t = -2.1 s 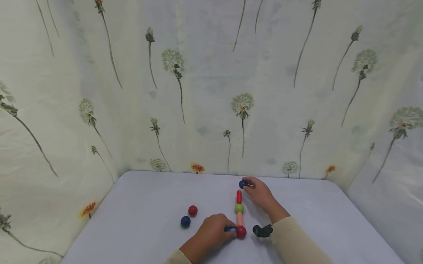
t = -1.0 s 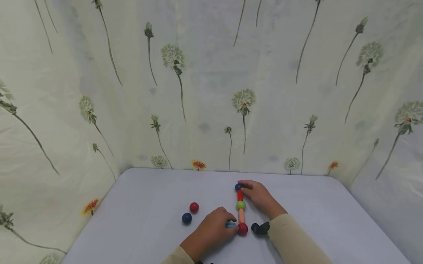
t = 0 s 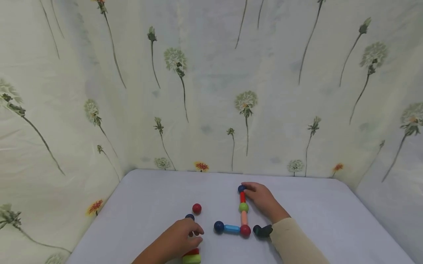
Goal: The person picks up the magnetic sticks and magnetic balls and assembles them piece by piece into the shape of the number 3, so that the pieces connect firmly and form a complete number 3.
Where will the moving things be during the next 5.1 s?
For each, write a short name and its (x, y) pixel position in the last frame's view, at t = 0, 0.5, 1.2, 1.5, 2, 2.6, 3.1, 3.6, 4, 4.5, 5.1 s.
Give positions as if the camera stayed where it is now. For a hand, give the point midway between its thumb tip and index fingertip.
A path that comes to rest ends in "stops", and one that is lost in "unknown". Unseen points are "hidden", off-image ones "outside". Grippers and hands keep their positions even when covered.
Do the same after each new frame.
red magnetic stick: (193, 252) (193, 252) (192, 252) (194, 251) (202, 228) (214, 212) (220, 206) (222, 194) (228, 194) stops
left hand: (212, 235) (204, 245) (201, 249) (203, 249) (210, 229) (222, 211) (228, 205) (230, 194) (236, 193) (236, 189) (238, 189)

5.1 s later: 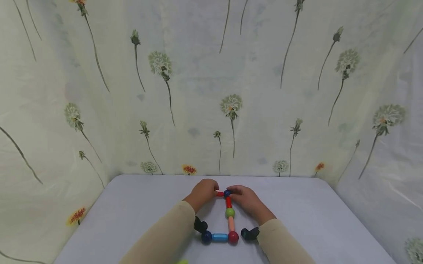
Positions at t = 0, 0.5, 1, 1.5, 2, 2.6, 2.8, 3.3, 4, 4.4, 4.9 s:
red magnetic ball: (185, 212) (185, 212) (185, 212) (185, 212) (184, 212) (187, 209) (189, 205) (194, 197) (206, 192) stops
left hand: (225, 191) (214, 188) (204, 202) (200, 209) (198, 211) (199, 208) (201, 206) (206, 197) (217, 190) stops

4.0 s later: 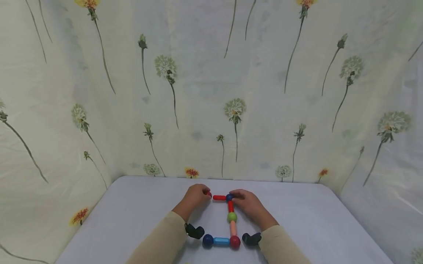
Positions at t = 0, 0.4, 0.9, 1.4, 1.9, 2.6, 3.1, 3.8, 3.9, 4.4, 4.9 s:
left hand: (219, 193) (220, 194) (219, 196) (219, 195) (219, 197) (219, 196) (219, 194) (220, 242) (217, 248) (198, 263) outside
right hand: (238, 195) (238, 195) (238, 194) (243, 192) (240, 209) (239, 213) stops

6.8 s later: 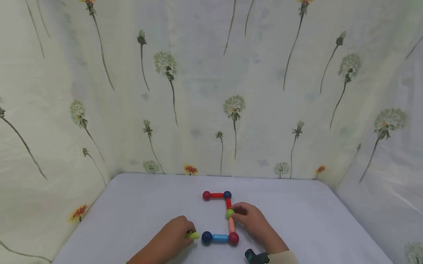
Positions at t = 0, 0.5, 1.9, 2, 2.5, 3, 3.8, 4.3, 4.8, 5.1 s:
lime green magnetic stick: (194, 235) (197, 225) (217, 216) stops
left hand: (203, 235) (208, 225) (225, 215) (226, 215) (228, 215) (227, 212) (221, 212) (201, 213) (199, 222) (195, 223)

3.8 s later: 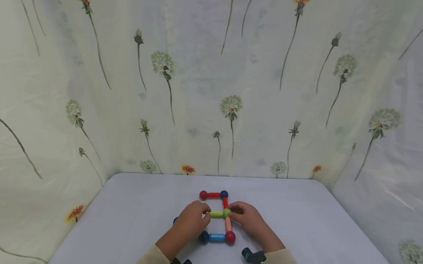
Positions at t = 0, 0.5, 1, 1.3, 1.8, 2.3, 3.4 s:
dark blue magnetic ball: (176, 221) (176, 221) (176, 221) (178, 222) (179, 222) (187, 221) (204, 214)
left hand: (219, 211) (199, 212) (197, 221) (192, 222) (193, 222) (201, 221) (216, 215)

